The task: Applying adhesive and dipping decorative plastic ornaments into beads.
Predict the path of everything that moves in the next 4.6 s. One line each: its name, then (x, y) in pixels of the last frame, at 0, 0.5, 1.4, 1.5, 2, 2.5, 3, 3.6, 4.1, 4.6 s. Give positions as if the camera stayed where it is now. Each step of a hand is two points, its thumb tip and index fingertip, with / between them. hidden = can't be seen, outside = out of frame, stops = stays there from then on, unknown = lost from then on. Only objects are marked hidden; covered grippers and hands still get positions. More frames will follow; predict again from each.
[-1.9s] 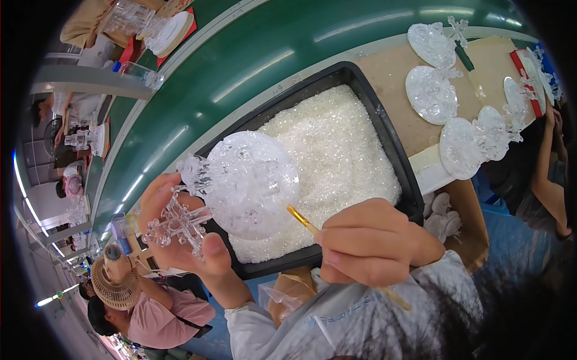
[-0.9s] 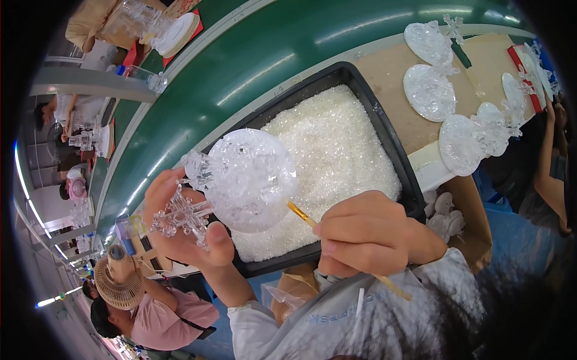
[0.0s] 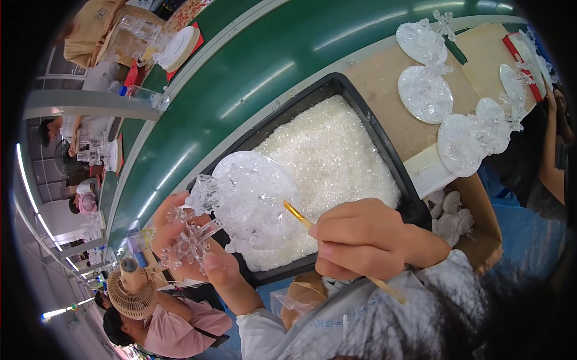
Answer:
thin wooden paintbrush: (343, 251) (349, 252) (354, 240) (351, 238) (341, 238) (366, 230) (397, 219) (354, 233) (352, 241) (356, 234)
clear plastic cross ornament on round base: (239, 206) (238, 207) (245, 217) (243, 219) (244, 230) (235, 239) (261, 237) (299, 259) (299, 258) (288, 251)
left hand: (208, 252)/(170, 215) (204, 270)/(188, 236) (212, 266)/(210, 241) (213, 265)/(213, 237) (224, 250)/(226, 231) (232, 268)/(225, 223) (271, 271)/(273, 280) (271, 336)/(273, 337) (279, 340)/(276, 344) (271, 316)/(258, 315)
right hand: (317, 257)/(329, 247) (333, 256)/(339, 246) (337, 243)/(339, 237) (336, 246)/(336, 239) (318, 228)/(309, 231) unknown

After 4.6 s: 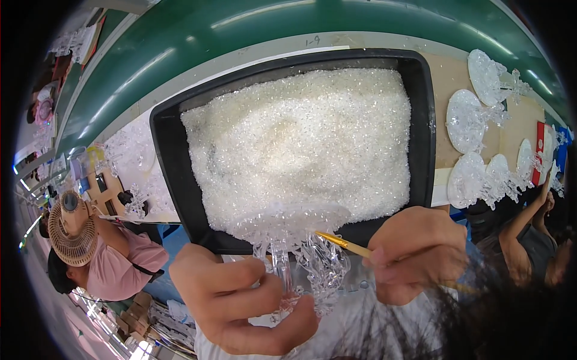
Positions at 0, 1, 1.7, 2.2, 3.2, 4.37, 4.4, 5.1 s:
thin wooden paintbrush: (394, 262) (414, 248) (354, 260) (352, 251) (378, 252) (387, 266) (387, 266) (398, 269)
clear plastic cross ornament on round base: (293, 245) (282, 220) (267, 194) (265, 198) (264, 203) (265, 201) (265, 202) (256, 207)
left hand: (264, 322)/(255, 327) (253, 225)/(211, 190) (242, 248)/(205, 202) (253, 259)/(213, 216) (248, 275)/(217, 227) (241, 274)/(218, 237) (241, 275)/(219, 238) (224, 299)/(197, 257)
right hand: (366, 274)/(383, 276) (383, 264)/(402, 266) (329, 242)/(346, 261) (318, 229)/(326, 241) (341, 235)/(349, 243) (351, 252)/(364, 258) (352, 251)/(364, 257) (368, 260)/(383, 263)

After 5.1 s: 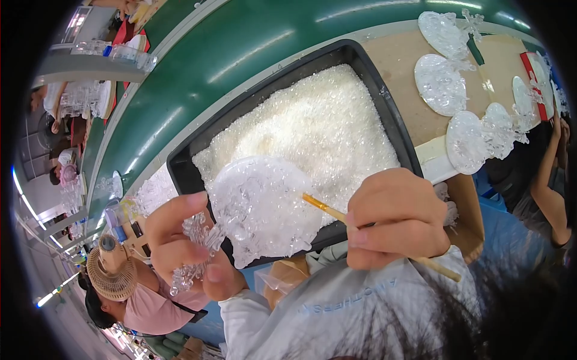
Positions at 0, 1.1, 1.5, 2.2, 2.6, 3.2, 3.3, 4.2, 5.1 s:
thin wooden paintbrush: (380, 236) (400, 225) (391, 207) (373, 150) (366, 130) (298, 146) (318, 138) (305, 167) (367, 120)
clear plastic cross ornament on round base: (255, 212) (37, 244) (152, 97) (180, 67) stops
clear plastic cross ornament on round base: (114, 185) (114, 185) (114, 185) (126, 166) (96, 186) (191, 262) (195, 258) (202, 229) (217, 206)
left hand: (216, 274)/(201, 247) (129, 126)/(120, 110) (163, 80)/(155, 78) (110, 161)/(110, 158) (86, 163)/(86, 164) (197, 158)/(194, 164) (199, 165)/(195, 174) (215, 157)/(215, 156) (237, 163)/(238, 157)
right hand: (347, 232)/(359, 231) (386, 231)/(398, 224) (368, 203)/(378, 203) (372, 184)/(356, 172) (345, 137)/(342, 134) (287, 156)/(285, 154) (307, 154)/(305, 152) (308, 180)/(298, 178) (352, 123)/(340, 100)

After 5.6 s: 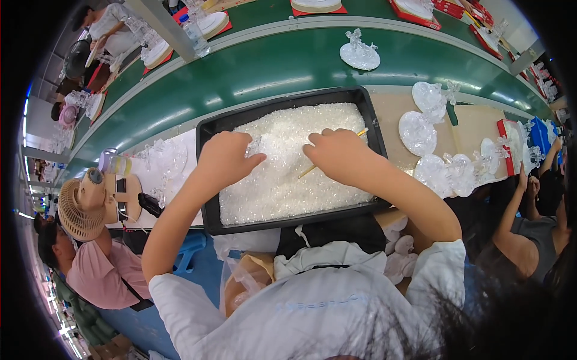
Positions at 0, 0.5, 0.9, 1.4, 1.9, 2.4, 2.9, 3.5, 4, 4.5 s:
thin wooden paintbrush: (333, 154) (326, 143) (326, 160) (326, 180) (332, 187) (329, 176) (314, 184) (326, 198) (365, 155) (339, 192)
clear plastic cross ornament on round base: (258, 148) (245, 147) (262, 143) (270, 151) (268, 141) (271, 144) (279, 152) (279, 145) (286, 150) (287, 150)
left hand: (254, 155)/(246, 145) (239, 183)/(239, 174) (240, 183)/(244, 172) (241, 156)/(242, 152) (231, 152)/(239, 148) (240, 153)/(245, 145) (245, 161)/(245, 152) (240, 154)/(248, 148) (240, 158)/(252, 150) (247, 163)/(256, 154)
right hand: (330, 161)/(318, 153) (328, 145)/(303, 126) (309, 139)/(280, 117) (307, 154)/(293, 113) (320, 167)/(315, 100) (321, 155)/(325, 97) (318, 183)/(303, 112) (316, 196)/(294, 125) (341, 161)/(343, 91) (337, 163)/(336, 96)

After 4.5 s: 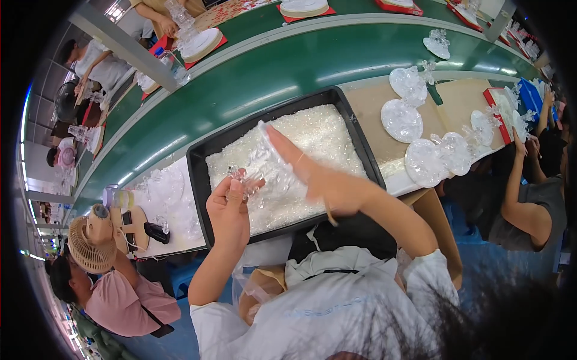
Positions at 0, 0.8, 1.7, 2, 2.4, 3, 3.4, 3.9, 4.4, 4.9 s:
thin wooden paintbrush: (323, 193) (345, 166) (348, 171) (338, 179) (336, 182) (337, 187) (346, 174) (370, 146) (353, 144) (359, 153)
clear plastic cross ornament on round base: (269, 162) (287, 154) (271, 173) (269, 168) (266, 167) (267, 167) (268, 164) (258, 157) (276, 149) (287, 137)
left hand: (232, 182)/(241, 171) (266, 193)/(268, 176) (255, 187)/(251, 167) (256, 190)/(255, 168) (255, 195)/(254, 171) (255, 195)/(253, 171) (254, 193)/(252, 174) (232, 218)/(242, 184) (248, 204)/(259, 188) (259, 159)/(202, 108)
right hand: (315, 165)/(302, 101) (329, 165)/(297, 118) (333, 173)/(339, 169) (319, 180)/(316, 176) (319, 184)/(316, 179) (320, 192)/(313, 187) (327, 172)/(323, 169) (350, 128)/(332, 109) (336, 134)/(308, 125) (342, 137)/(317, 128)

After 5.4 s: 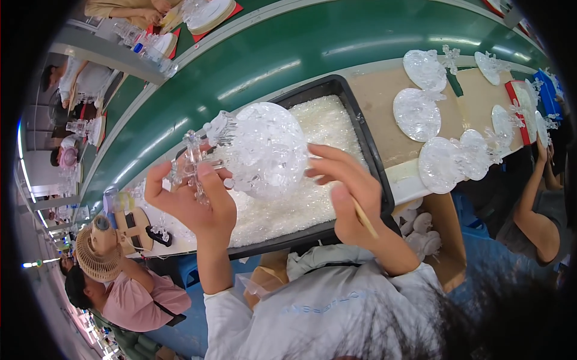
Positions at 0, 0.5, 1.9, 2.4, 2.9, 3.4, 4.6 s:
thin wooden paintbrush: (359, 210) (312, 242) (311, 251) (312, 247) (327, 236) (328, 250) (316, 230)
clear plastic cross ornament on round base: (252, 154) (247, 171) (248, 176) (245, 176) (248, 175) (244, 181) (246, 176)
left hand: (203, 165)/(161, 152) (210, 187)/(170, 190) (196, 198)/(154, 199) (206, 203)/(171, 210) (213, 208)/(181, 222) (199, 203)/(155, 207) (236, 202)/(221, 190)
right hand: (336, 185)/(315, 161) (293, 249)/(306, 239) (293, 258)/(304, 248) (292, 252)/(303, 243) (311, 255)/(323, 237) (313, 248)/(324, 248) (296, 218)/(295, 212)

